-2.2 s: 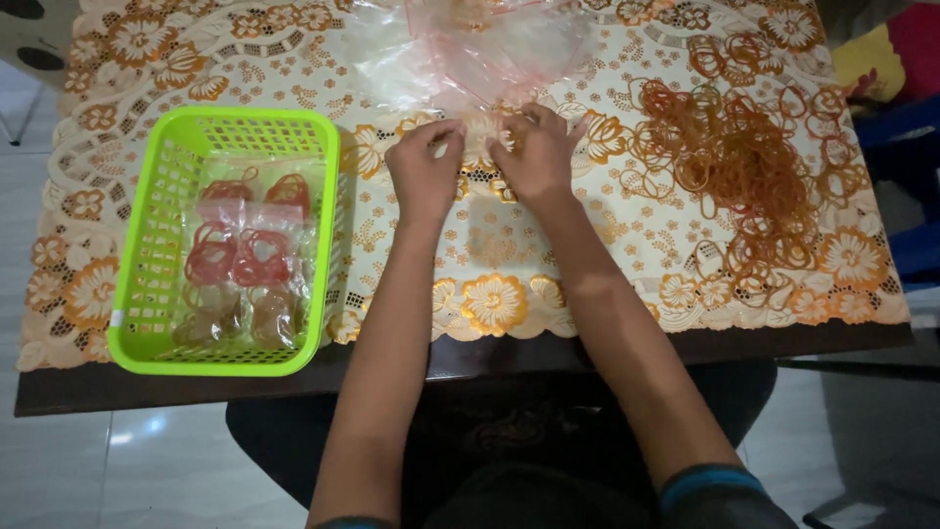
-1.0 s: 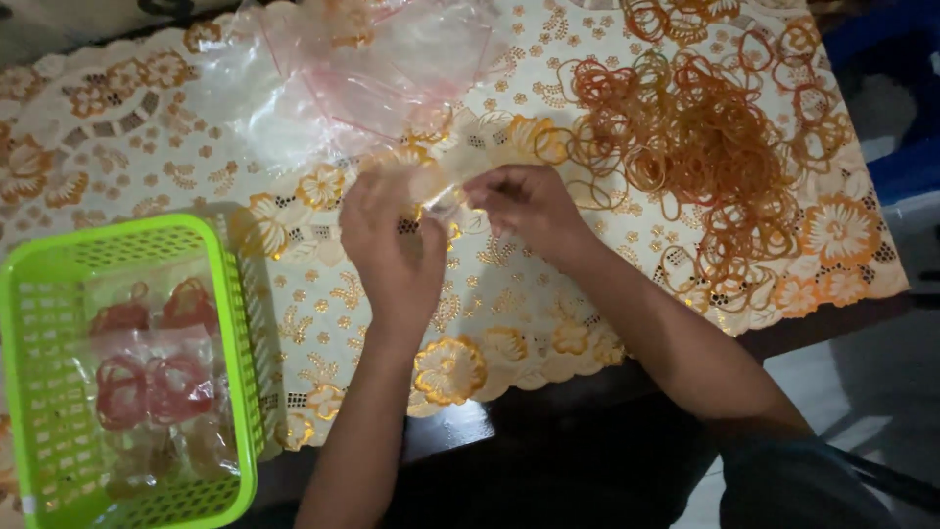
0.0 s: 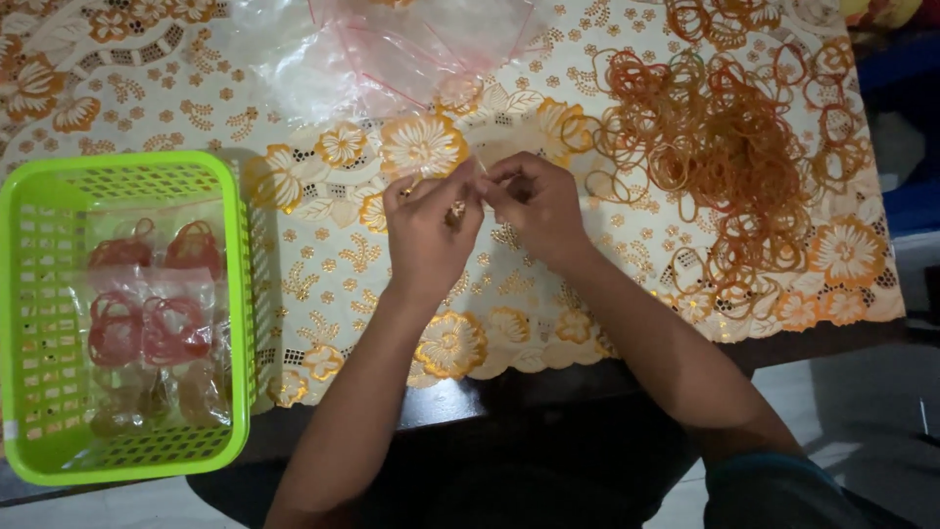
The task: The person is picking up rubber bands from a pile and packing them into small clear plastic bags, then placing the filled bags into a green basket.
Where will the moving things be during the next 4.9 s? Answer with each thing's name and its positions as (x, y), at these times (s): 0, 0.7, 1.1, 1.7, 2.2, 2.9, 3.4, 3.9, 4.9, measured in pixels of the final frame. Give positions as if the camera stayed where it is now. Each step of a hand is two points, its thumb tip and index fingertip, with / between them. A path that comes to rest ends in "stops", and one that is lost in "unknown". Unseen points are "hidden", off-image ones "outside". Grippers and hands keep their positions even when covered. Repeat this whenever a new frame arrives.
small clear zip bag: (488, 159) (489, 155) (476, 154) (481, 161) (479, 163) (504, 144) (490, 149) (486, 176) (484, 184)
left hand: (474, 192)/(474, 170) (468, 188)/(470, 177) (460, 182)/(456, 175) (458, 190)/(459, 195) (466, 191)/(454, 207) (510, 205)/(492, 183) (496, 199)/(507, 184) (494, 196)/(497, 162) (508, 197)/(485, 156)
right hand: (479, 187)/(487, 184) (479, 197)/(477, 181) (503, 184)/(484, 176) (507, 171)/(496, 167) (505, 160)/(515, 161) (534, 138)/(539, 148) (536, 156)/(534, 173) (505, 178)/(513, 189) (503, 184)/(517, 189)

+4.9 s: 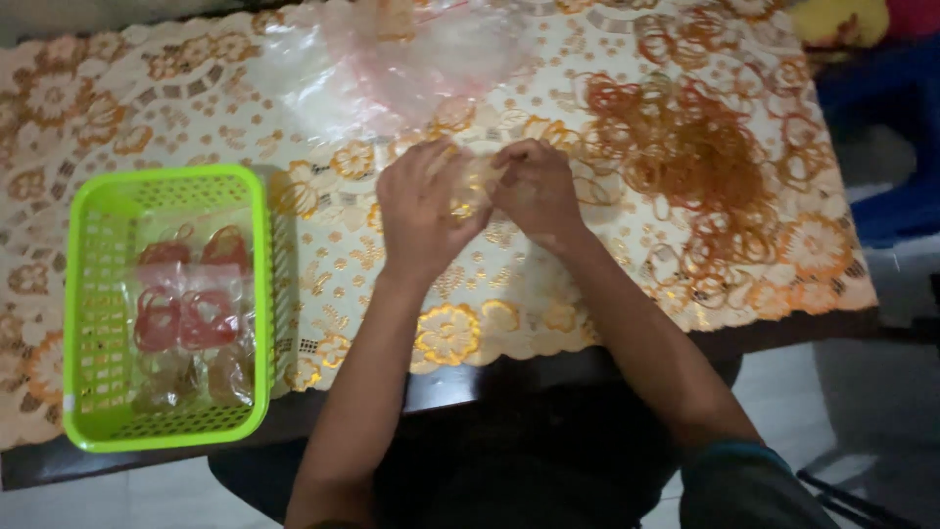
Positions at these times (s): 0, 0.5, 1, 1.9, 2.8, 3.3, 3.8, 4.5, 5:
small clear zip bag: (473, 184) (618, 212) (620, 216) (612, 209) (593, 206) (522, 237) (507, 236) (519, 245) (523, 237)
red rubber band: hidden hidden hidden (720, 202) (699, 208) (583, 235) (569, 220) (557, 263) (569, 202)
left hand: (493, 193)/(470, 157) (614, 193)/(632, 187) (606, 172)/(656, 182) (590, 166)/(649, 173) (567, 164)/(631, 170) (512, 196)/(576, 201) (494, 190)/(560, 206) (506, 199)/(572, 229) (516, 198)/(559, 222)
right hand: (491, 185)/(504, 189) (761, 165)/(765, 150) (728, 197)/(751, 167) (706, 194)/(715, 184) (703, 211)/(700, 199) (583, 241)/(578, 212) (582, 211)/(591, 182) (562, 278)/(557, 285) (578, 199)/(577, 195)

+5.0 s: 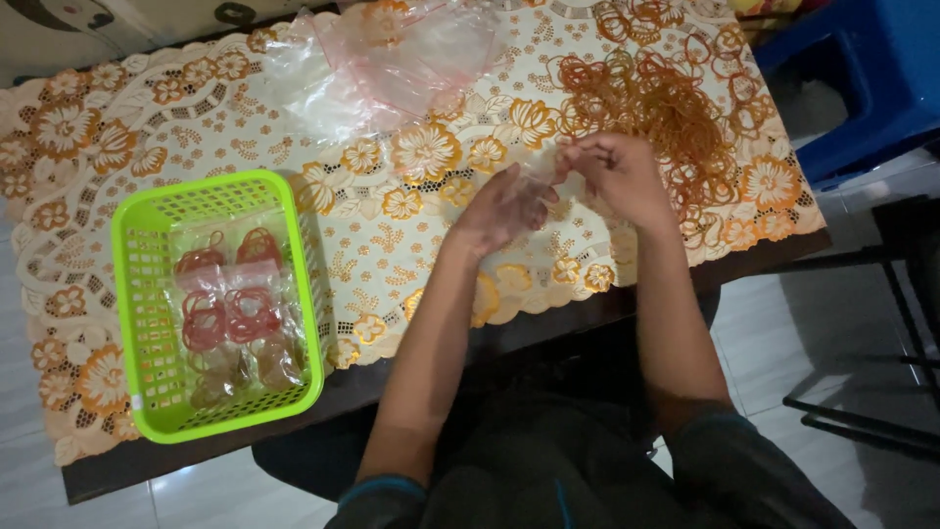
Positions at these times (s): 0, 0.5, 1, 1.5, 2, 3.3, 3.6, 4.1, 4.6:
small clear zip bag: (524, 198) (527, 202) (526, 196) (521, 188) (499, 163) stops
red rubber band: (562, 159) (545, 183) (539, 174) (526, 169) (502, 142) stops
left hand: (515, 164)/(554, 181) (531, 167)/(559, 180) (530, 161)/(548, 184) (513, 155)/(547, 166) (489, 143)/(516, 142) (491, 140)/(518, 141) (496, 154)/(514, 147) (481, 139)/(523, 138) (480, 137)/(522, 139)
right hand: (570, 155)/(568, 152) (555, 169)/(550, 201) (543, 156)/(531, 177) (571, 128)/(553, 135) (563, 77)/(574, 58) (567, 86)/(572, 79) (585, 70)/(590, 67) (556, 80)/(560, 78) (571, 70)/(567, 64)

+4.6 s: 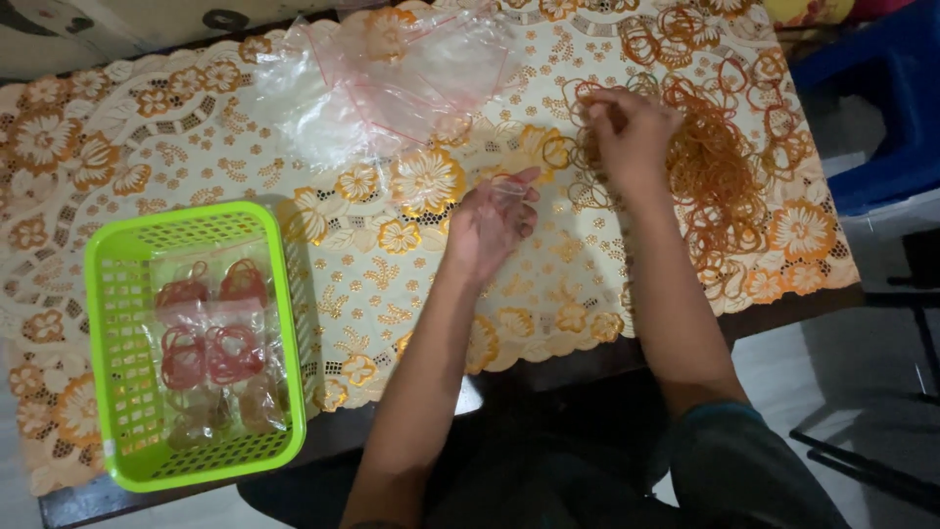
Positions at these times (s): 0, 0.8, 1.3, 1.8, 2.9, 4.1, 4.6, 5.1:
small clear zip bag: (505, 207) (493, 202) (489, 207) (469, 208) (505, 233) (510, 235) (506, 239) (499, 235)
red rubber band: (508, 185) (489, 184) (485, 188) (468, 190) hidden hidden hidden hidden
few red rubber bands: (590, 101) (527, 178) (528, 170) (516, 207) (522, 218) (521, 231) (511, 243) (506, 234)
left hand: (485, 178)/(532, 180) (465, 170)/(503, 178) (467, 171)/(508, 188) (437, 177)/(507, 174) (511, 195)/(542, 213) (525, 195)/(541, 228) (526, 201)/(539, 224) (517, 192)/(531, 225)
right hand: (590, 106)/(586, 98) (534, 166)/(531, 141) (533, 166)/(519, 137) (536, 194)/(518, 208) (539, 197)/(533, 223) (541, 218)/(525, 209) (515, 246)/(514, 242) (508, 244)/(500, 233)

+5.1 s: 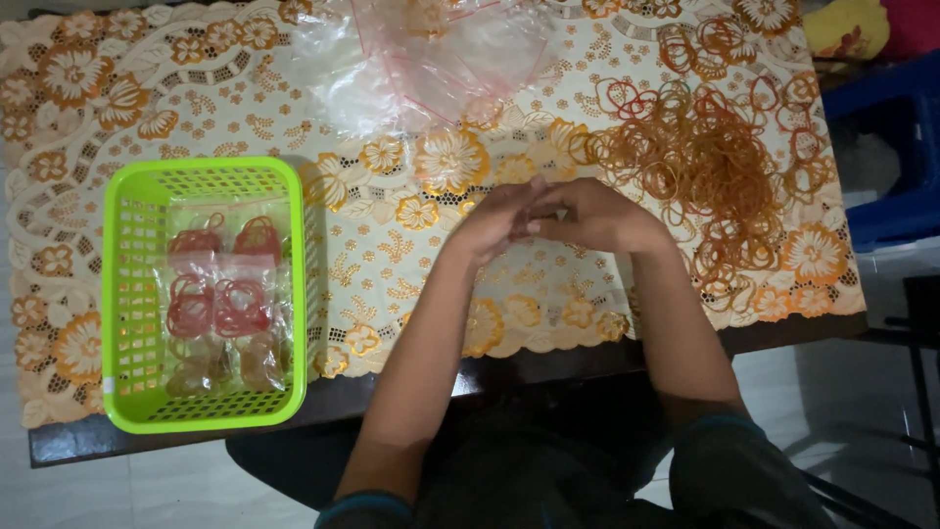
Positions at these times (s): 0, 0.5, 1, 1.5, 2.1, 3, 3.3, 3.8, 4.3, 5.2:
small clear zip bag: (520, 217) (526, 187) (528, 186) (514, 185) (506, 174) (501, 181) (503, 180) (508, 191) (525, 194) (527, 214)
few red rubber bands: (526, 218) (522, 209) (523, 207) (513, 202) (501, 192) (500, 200) (502, 199) (503, 210) hidden hidden
small bunch of red rubber bands: (626, 98) (630, 96) (631, 97) (627, 102) (544, 159) (542, 161) (547, 161) (544, 203) (523, 209) (526, 224)
left hand: (544, 175)/(553, 211) (507, 150)/(556, 162) (512, 145)/(561, 160) (491, 144)/(545, 150) (489, 144)/(538, 147) (469, 143)/(535, 147) (476, 143)/(539, 146) (483, 146)/(546, 153) (516, 155)/(559, 175) (552, 189)/(564, 174)
right hand: (529, 226)/(520, 216) (644, 112)/(635, 105) (627, 109)/(628, 106) (641, 99)/(642, 94) (554, 151)/(549, 144) (591, 137)/(585, 115) (565, 161)/(556, 137) (554, 196)/(545, 208) (605, 157)/(597, 160) (549, 223)/(565, 243)

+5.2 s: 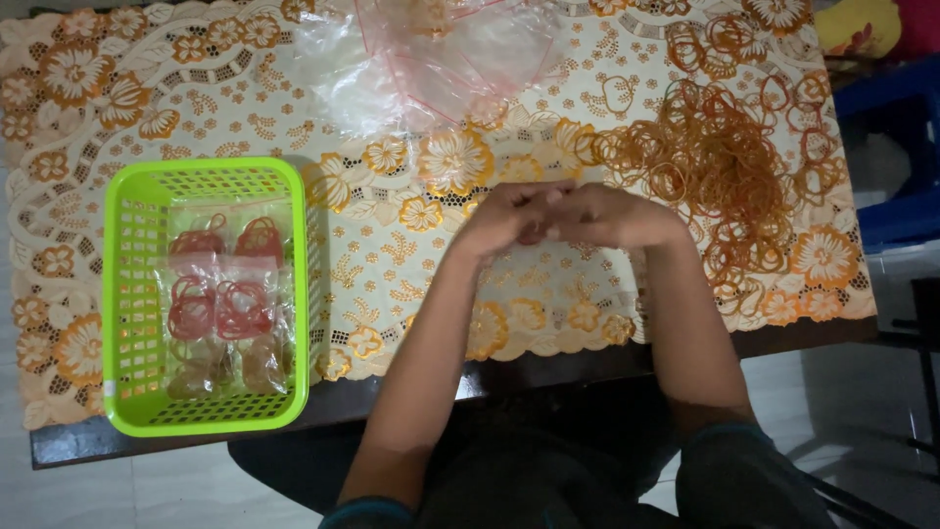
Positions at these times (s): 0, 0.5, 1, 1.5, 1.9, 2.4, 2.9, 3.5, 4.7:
small clear zip bag: (535, 217) (537, 216) (540, 199) stops
small bunch of red rubber bands: (535, 228) (533, 229) (537, 220) stops
left hand: (561, 192)/(573, 177) (561, 183)/(572, 177) (516, 152)/(564, 162) (526, 154)/(569, 165) stops
right hand: (557, 226)/(573, 247) (541, 225)/(548, 230) (739, 99)/(739, 91) (716, 94)/(717, 107) (719, 112)/(726, 95) (714, 108)/(715, 102) (734, 92)/(733, 89) (739, 78)/(730, 73) (732, 78)/(723, 74)

